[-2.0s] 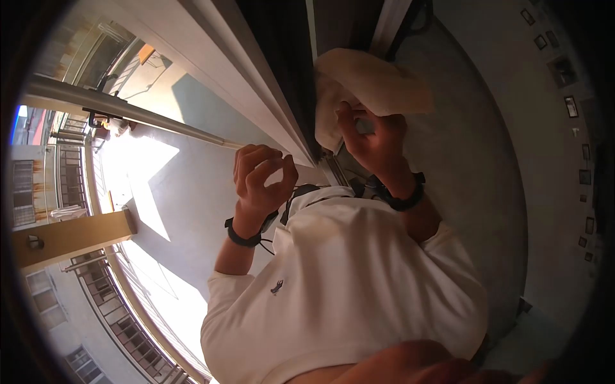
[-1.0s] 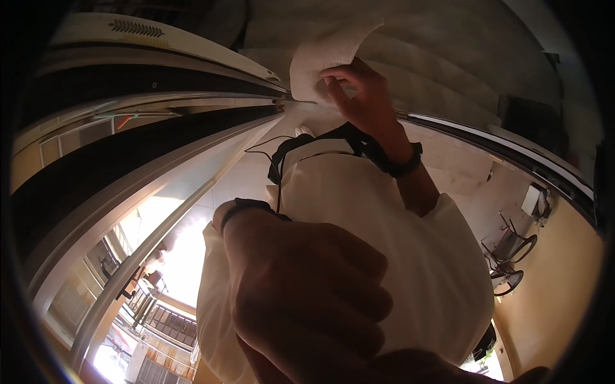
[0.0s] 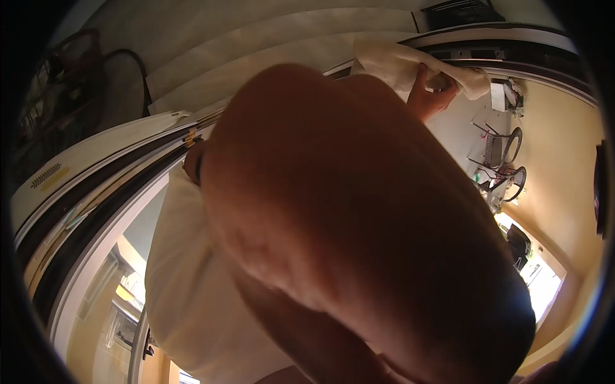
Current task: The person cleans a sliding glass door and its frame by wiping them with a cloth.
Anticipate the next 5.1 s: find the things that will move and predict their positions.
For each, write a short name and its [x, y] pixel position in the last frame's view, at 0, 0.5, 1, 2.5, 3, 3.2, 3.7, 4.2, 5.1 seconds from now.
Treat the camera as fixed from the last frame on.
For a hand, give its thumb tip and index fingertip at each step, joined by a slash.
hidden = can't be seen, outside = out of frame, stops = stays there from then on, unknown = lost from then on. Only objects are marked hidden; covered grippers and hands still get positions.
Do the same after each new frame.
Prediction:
beige cleaning cloth: [413, 65] [481, 73] [491, 77] [483, 98] [494, 85] [461, 78] [521, 94] [484, 84] [493, 91]
left hand: [431, 314]/[436, 323] [447, 280]/[453, 285] [413, 275]/[420, 276] [509, 130]/[509, 121] [494, 27]/[489, 32] [492, 24]/[482, 36] [504, 33]/[486, 38] [493, 25]/[480, 39] [449, 109]/[457, 85]
right hand: [420, 65]/[446, 75] [459, 65]/[481, 76] [457, 63]/[480, 76] [424, 71]/[465, 75] [466, 69]/[485, 69] [442, 76]/[457, 71] [519, 81]/[542, 91] [475, 84]/[495, 89] [455, 88]/[475, 76]

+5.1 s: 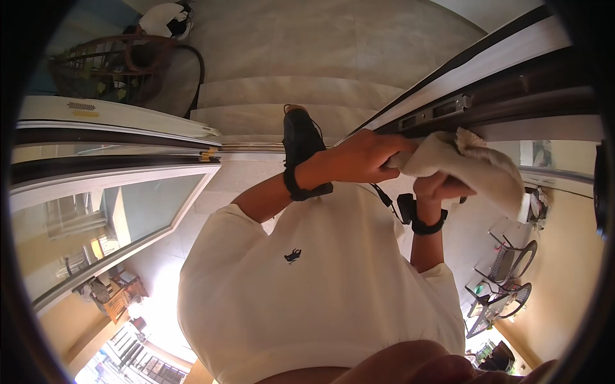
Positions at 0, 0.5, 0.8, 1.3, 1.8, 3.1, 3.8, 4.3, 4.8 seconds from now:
beige cleaning cloth: [463, 163] [481, 163] [442, 161] [493, 173] [409, 165] [496, 162] hidden hidden hidden
left hand: [400, 176]/[412, 151] [462, 140]/[448, 105] [406, 154]/[413, 147] [463, 174]/[494, 131] [377, 170]/[389, 147] [474, 137]/[484, 49] [467, 122]/[471, 57] [468, 118]/[471, 57] [300, 247]/[309, 245]
right hand: [423, 161]/[449, 149] [433, 165]/[455, 154] [424, 155]/[444, 144] [472, 165]/[495, 151] [402, 167]/[422, 149] [479, 162]/[515, 160] unknown

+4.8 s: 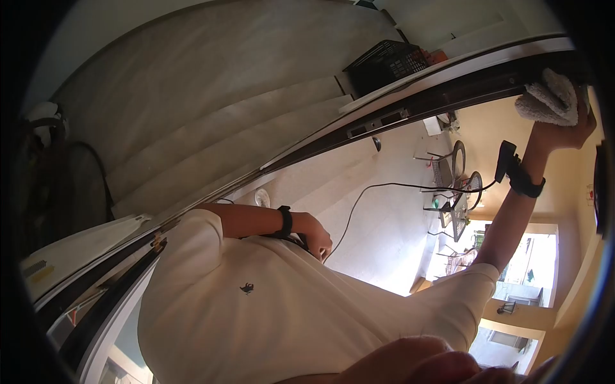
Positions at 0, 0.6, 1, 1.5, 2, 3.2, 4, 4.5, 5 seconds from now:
beige cleaning cloth: [550, 100] [540, 99] [543, 102] [542, 116] [508, 110] [500, 103] [480, 140] [482, 107] [366, 151]
left hand: [320, 264]/[321, 258] [314, 271]/[317, 272] [315, 271]/[319, 272] [312, 279]/[320, 275] [307, 274]/[321, 274] [315, 284]/[319, 279] [302, 275]/[303, 274] [306, 275]/[312, 275] [347, 182]/[354, 167]
right hand: [559, 84]/[576, 84] [570, 105]/[561, 87] [551, 92]/[567, 79] [548, 75]/[569, 90] [518, 100]/[539, 94] [513, 94]/[529, 85] [503, 132]/[519, 118] [493, 106]/[518, 107] [371, 158]/[392, 149]

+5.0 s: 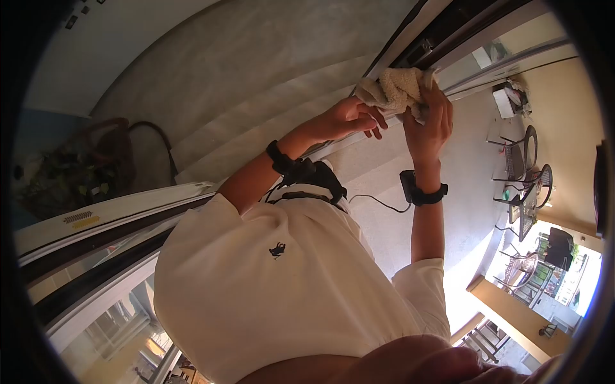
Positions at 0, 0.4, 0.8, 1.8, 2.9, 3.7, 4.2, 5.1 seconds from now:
beige cleaning cloth: [396, 91] [368, 93] [409, 64] [384, 76] [380, 32] [421, 27] [425, 83] [383, 106]
left hand: [374, 125]/[386, 111] [378, 115]/[370, 76] [379, 54]/[380, 45] [399, 58]/[388, 47] [343, 103]/[353, 62] [381, 59]/[388, 3] [385, 64]/[410, 42] [371, 86]/[366, 79]
right hand: [406, 101]/[425, 86] [376, 115]/[388, 105] [423, 95]/[435, 103] [411, 81]/[406, 83] [407, 43]/[462, 43] [406, 39]/[443, 38] [419, 103]/[423, 87] [366, 105]/[392, 108]

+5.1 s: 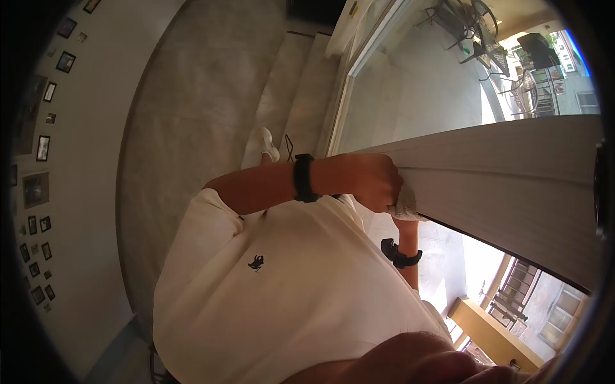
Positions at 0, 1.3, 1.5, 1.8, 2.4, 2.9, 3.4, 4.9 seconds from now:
beige cleaning cloth: [406, 202] [365, 195] [357, 197] [368, 188] [391, 208] [376, 205] [355, 270] outside
left hand: [388, 203]/[377, 197] [354, 177]/[352, 175] [347, 177]/[346, 176] [354, 179]/[355, 182] [340, 190]/[370, 199] [342, 211]/[339, 212] [335, 264]/[342, 266] outside
right hand: [384, 199]/[405, 182] [359, 193]/[369, 189] [351, 196]/[361, 192] [363, 183]/[377, 182] [375, 188]/[399, 196] [358, 198]/[374, 201] [344, 263]/[356, 269] outside

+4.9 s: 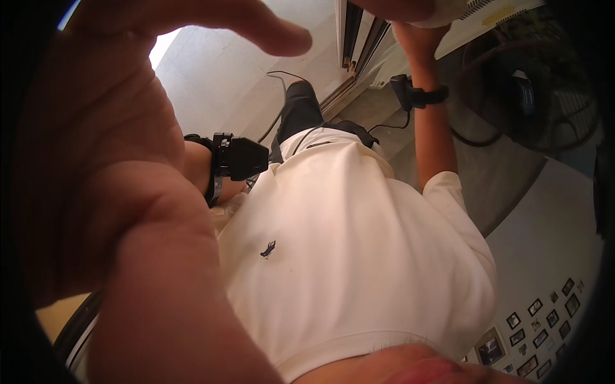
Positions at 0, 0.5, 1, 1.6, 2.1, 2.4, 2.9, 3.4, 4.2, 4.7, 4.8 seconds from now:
beige cleaning cloth: [437, 12] [421, 27] [407, 41] [411, 44] [377, 2] [345, 11] outside outside outside outside outside
right hand: outside outside [393, 41]/[411, 29] [393, 33]/[415, 31] outside [342, 11]/[352, 6] outside outside outside outside outside

